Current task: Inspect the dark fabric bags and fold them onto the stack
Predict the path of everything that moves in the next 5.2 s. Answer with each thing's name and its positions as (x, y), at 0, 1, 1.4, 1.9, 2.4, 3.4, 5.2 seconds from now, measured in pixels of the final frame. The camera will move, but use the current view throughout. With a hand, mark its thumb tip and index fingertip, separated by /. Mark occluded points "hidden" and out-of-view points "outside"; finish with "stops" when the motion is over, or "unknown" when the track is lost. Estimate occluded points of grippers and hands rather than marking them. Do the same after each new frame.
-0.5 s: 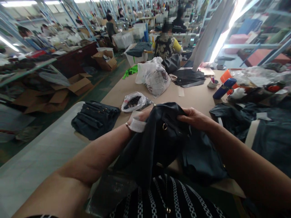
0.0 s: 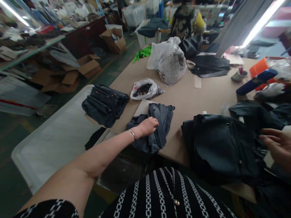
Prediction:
dark fabric bag: (158, 124) (177, 115) (176, 133) (185, 134) (175, 131) (218, 144) (226, 147)
dark fabric bag: hidden hidden hidden (161, 136) (161, 136) (161, 136) (175, 120)
left hand: (156, 127)/(158, 127) (175, 118)/(175, 119) (179, 126)/(180, 121) (196, 164)/(205, 158) (163, 115)/(164, 117) (179, 114)/(181, 113) (180, 127)/(180, 126)

